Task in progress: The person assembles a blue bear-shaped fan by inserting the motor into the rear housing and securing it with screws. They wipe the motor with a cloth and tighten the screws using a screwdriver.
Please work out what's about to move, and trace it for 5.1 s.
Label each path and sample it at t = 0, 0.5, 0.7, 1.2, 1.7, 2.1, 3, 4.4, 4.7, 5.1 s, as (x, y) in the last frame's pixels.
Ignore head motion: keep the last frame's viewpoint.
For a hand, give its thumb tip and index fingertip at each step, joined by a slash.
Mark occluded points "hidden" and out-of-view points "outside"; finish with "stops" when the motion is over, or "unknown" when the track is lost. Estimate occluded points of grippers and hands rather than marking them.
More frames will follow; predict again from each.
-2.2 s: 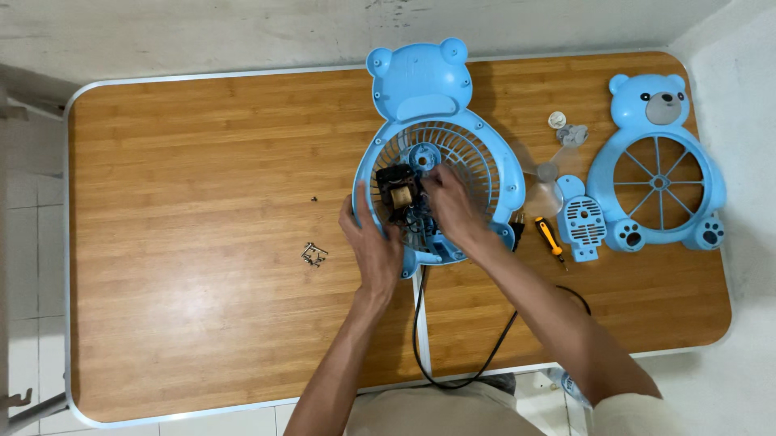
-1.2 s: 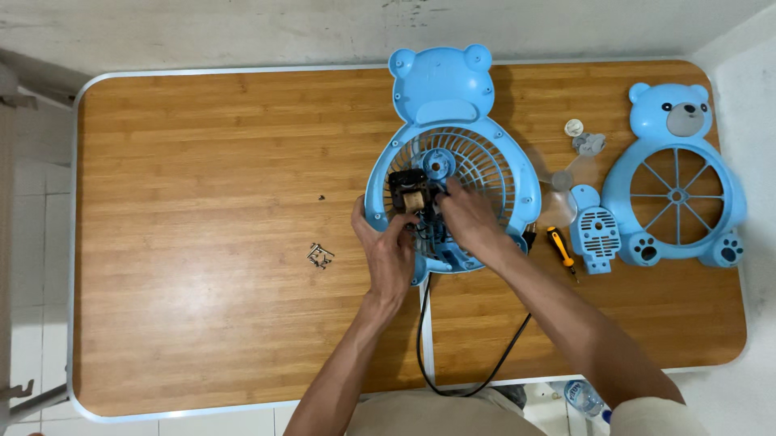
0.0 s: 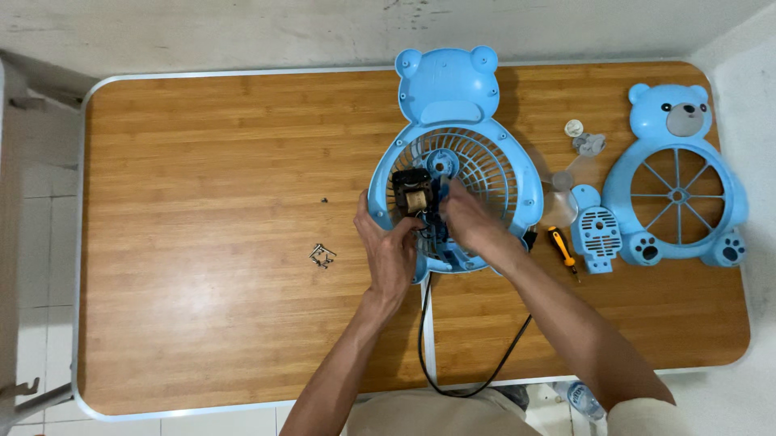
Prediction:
grey and blue cloth: (443, 197) (441, 201) (446, 216) (446, 206) (447, 210) (496, 191) (445, 252) (459, 251) (444, 193) (445, 208)
right hand: (452, 219)/(439, 210) (451, 213)/(448, 215) (460, 223)/(447, 213) (458, 203)/(441, 199) (459, 227)/(447, 216) (502, 192)/(500, 170) (460, 258)/(440, 251) (459, 257)/(447, 243) (447, 204)/(441, 178) (448, 221)/(444, 197)

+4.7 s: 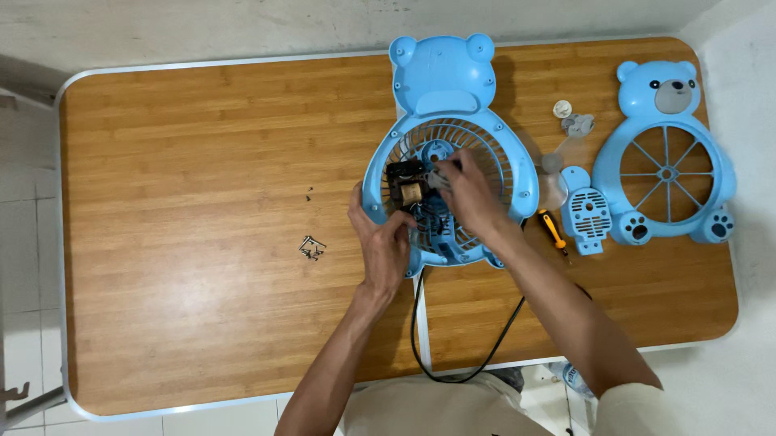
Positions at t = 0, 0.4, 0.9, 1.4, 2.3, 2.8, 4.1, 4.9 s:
grey and blue cloth: (440, 179) (441, 195) (441, 183) (440, 195) (433, 165) (438, 167) (439, 165) (458, 209)
right hand: (443, 191)/(437, 164) (445, 208)/(440, 184) (444, 194)/(443, 162) (447, 207)/(448, 204) (456, 172)/(440, 148) (447, 177)/(443, 154) (448, 174)/(444, 151) (464, 222)/(453, 213)

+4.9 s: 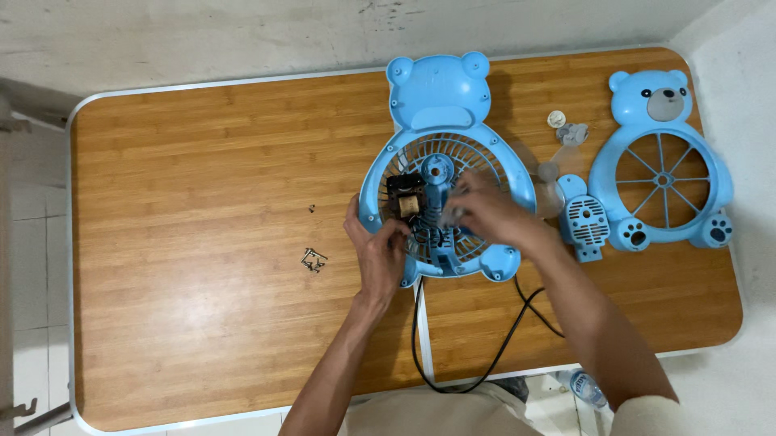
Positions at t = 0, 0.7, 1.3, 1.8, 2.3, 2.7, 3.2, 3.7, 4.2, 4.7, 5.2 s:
black fan motor with copper coil: (406, 199) (407, 201) (407, 200) (408, 200) (407, 200) (407, 201) (443, 193) (438, 206) stops
grey and blue cloth: (453, 214) (538, 164) (546, 164) stops
left hand: (398, 237)/(407, 232) (390, 234)/(388, 207) (391, 225)/(381, 200) (390, 234)/(386, 201) (389, 232)/(386, 199) (390, 233)/(389, 200) (387, 236)/(389, 198) (387, 235)/(392, 197) (389, 235)/(395, 199) (393, 228)/(393, 199) (406, 235)/(418, 208)
right hand: (459, 226)/(448, 218) (530, 175)/(535, 148) (413, 223)/(409, 165) (416, 222)/(406, 166) (418, 221)/(410, 170) (418, 221)/(410, 176) (447, 221)/(444, 170) (445, 233)/(438, 183) (478, 203)/(487, 144) (495, 212)/(497, 200) (455, 216)/(462, 182)

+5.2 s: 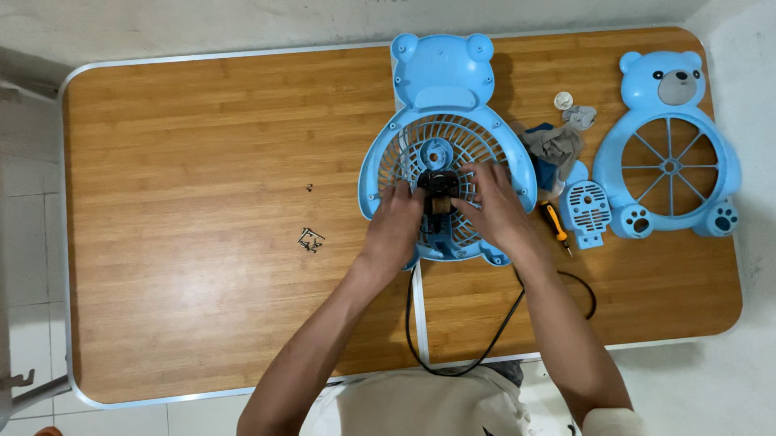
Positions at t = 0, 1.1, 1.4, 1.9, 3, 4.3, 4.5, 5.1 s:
black fan motor with copper coil: (439, 196) (439, 195) (436, 191) (434, 190) (439, 197) (435, 198) (435, 198) (456, 190)
left hand: (404, 222)/(417, 195) (400, 207)/(411, 185) (408, 202)/(411, 194) (403, 206)/(410, 185) (404, 207)/(415, 190) (407, 209)/(417, 190) (406, 210)/(417, 188) (401, 198)/(409, 176)
right hand: (455, 204)/(464, 168) (435, 215)/(460, 168) (420, 212)/(458, 169) (417, 207)/(462, 160) (448, 214)/(464, 170) (443, 187)/(452, 195) (446, 188)/(453, 197) (469, 183)/(481, 194)

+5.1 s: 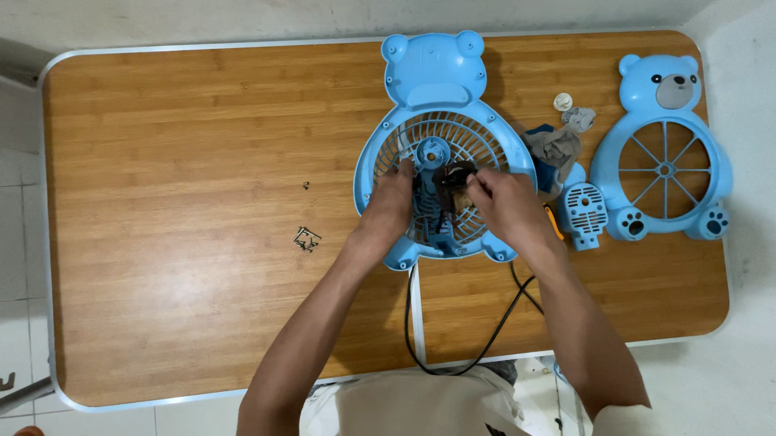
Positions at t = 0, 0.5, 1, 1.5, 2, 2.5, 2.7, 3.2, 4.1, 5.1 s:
black fan motor with copper coil: (455, 187) (461, 186) (462, 189) (470, 182) (459, 179) (448, 178) (442, 179) (428, 184) (427, 185) (441, 172)
left hand: (399, 195)/(407, 173) (402, 197)/(417, 173) (416, 179)/(424, 165) (412, 178)/(418, 156) (406, 212)/(424, 198) (412, 232)/(435, 216) (414, 236)/(450, 223) (414, 248)/(444, 237) (428, 190)/(428, 172) (399, 211)/(414, 178)
right hand: (468, 180)/(479, 191) (474, 181)/(485, 192) (479, 183)/(489, 193) (488, 175)/(496, 190) (475, 172)/(485, 179) (460, 171)/(472, 179) (454, 170)/(466, 179) (438, 175)/(450, 184) (431, 177)/(440, 185) (453, 162)/(462, 172)

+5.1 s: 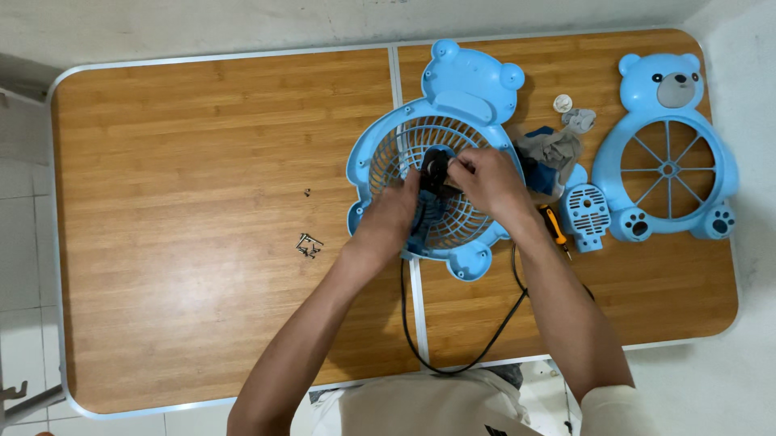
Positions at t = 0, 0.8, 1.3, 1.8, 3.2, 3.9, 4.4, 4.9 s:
black fan motor with copper coil: (439, 173) (442, 191) (449, 193) (447, 196) (439, 188) (437, 193) (448, 195) (454, 195)
left hand: (397, 212)/(412, 179) (414, 155)/(432, 146) (413, 172)/(435, 154) (424, 166)/(442, 157) (387, 205)/(358, 178) (437, 199)/(441, 187) (432, 193)/(433, 187) (433, 195)/(432, 186)
right hand: (450, 162)/(460, 172) (457, 189)/(467, 199) (463, 196)/(469, 201) (462, 200)/(467, 206) (452, 187)/(463, 198) (444, 191)/(452, 198) (458, 195)/(472, 178) (453, 217)/(461, 176)

